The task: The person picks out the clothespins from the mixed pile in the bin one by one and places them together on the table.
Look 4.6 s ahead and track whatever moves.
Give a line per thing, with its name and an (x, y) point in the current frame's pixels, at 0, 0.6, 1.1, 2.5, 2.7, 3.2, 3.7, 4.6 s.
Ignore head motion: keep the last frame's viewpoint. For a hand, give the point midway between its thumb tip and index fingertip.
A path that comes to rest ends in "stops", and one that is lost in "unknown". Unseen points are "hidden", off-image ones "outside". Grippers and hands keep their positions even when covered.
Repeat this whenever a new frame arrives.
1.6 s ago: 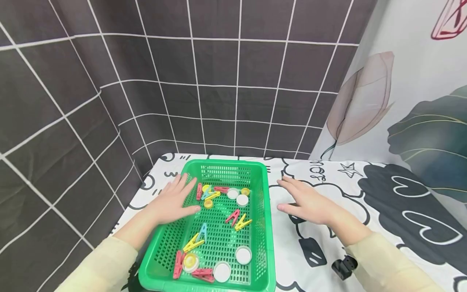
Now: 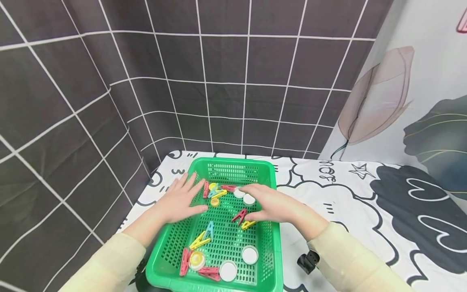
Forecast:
red clothespin: (240, 216) (240, 216) (240, 216) (240, 216) (237, 220) (239, 225) (238, 226) (231, 215)
right hand: (244, 204) (236, 207) (232, 206) (236, 229) (235, 231) (237, 235) (237, 238) (229, 224)

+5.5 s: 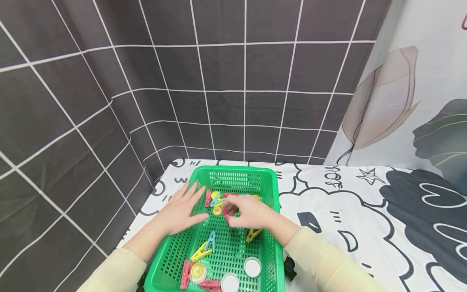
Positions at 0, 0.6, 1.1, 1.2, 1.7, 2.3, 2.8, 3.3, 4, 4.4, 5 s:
red clothespin: (227, 215) (228, 208) (231, 202) (233, 196) (245, 188) (275, 176) (291, 176) (293, 182) (299, 193) (300, 195) (299, 201)
right hand: (228, 217) (230, 204) (234, 197) (237, 194) (252, 187) (285, 177) (298, 180) (300, 187) (304, 198) (305, 202) (303, 206)

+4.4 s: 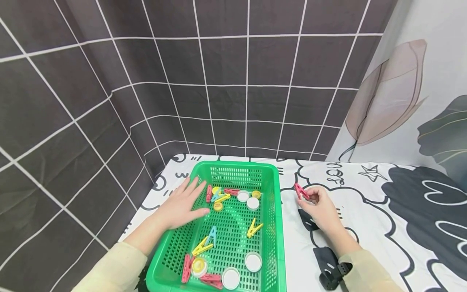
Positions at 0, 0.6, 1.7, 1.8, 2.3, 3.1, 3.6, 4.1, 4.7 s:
right hand: (306, 199) (304, 203) (302, 207) (302, 207) (303, 207) (304, 202) (300, 196) (294, 189) (285, 183)

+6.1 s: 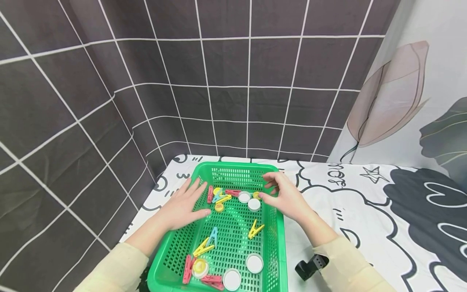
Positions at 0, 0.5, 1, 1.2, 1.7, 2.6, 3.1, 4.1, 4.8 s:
right hand: (264, 187) (254, 195) (249, 202) (247, 204) (241, 207) (234, 215) (235, 221) (240, 231) (241, 236)

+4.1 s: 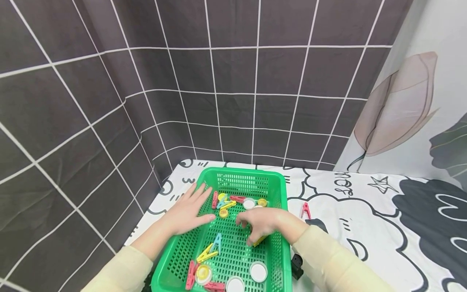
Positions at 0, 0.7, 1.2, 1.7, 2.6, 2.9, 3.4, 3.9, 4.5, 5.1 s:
yellow clothespin: (259, 240) (253, 242) (249, 244) (247, 246) (248, 241) (248, 242) (247, 243) (241, 240) (237, 236) (237, 227)
right hand: (244, 237) (245, 242) (239, 239) (242, 240) (251, 244) (252, 246) (252, 248) (246, 246) (241, 241) (241, 234)

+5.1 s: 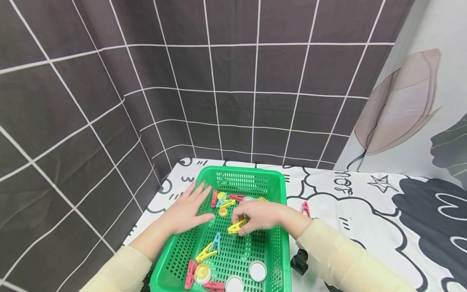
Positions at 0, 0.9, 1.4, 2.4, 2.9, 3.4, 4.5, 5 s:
yellow clothespin: (236, 227) (255, 208) (269, 199) (306, 197) (317, 201) (324, 207) (330, 211) (329, 210)
right hand: (241, 233) (257, 213) (271, 204) (307, 200) (319, 204) (325, 210) (332, 214) (333, 214)

